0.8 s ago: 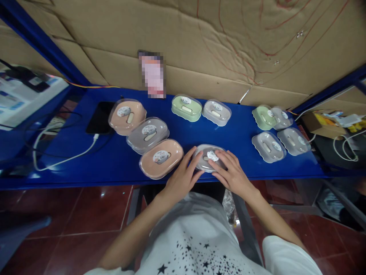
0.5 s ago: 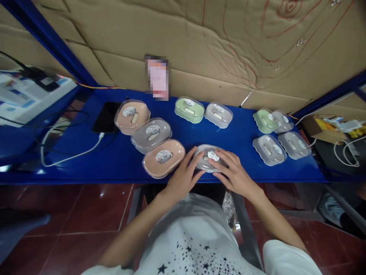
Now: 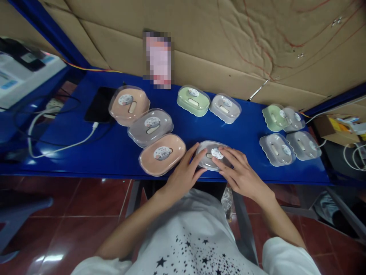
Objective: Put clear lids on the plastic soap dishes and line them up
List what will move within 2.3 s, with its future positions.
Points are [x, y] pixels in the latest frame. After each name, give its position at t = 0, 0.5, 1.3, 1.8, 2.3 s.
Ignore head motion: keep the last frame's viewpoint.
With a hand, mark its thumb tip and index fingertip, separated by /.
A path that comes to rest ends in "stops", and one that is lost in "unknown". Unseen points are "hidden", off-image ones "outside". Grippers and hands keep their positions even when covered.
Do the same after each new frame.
gray soap dish with clear lid: [213, 156] [215, 157] [217, 159] [217, 158] [214, 145]
left hand: [205, 168]/[207, 150] [205, 169]/[209, 151] [205, 170]/[212, 159] [206, 169]/[211, 156] [193, 174]/[204, 164]
right hand: [222, 172]/[212, 158] [220, 174]/[211, 160] [228, 147]/[217, 131] [207, 131]/[200, 123] [217, 147]/[212, 132]

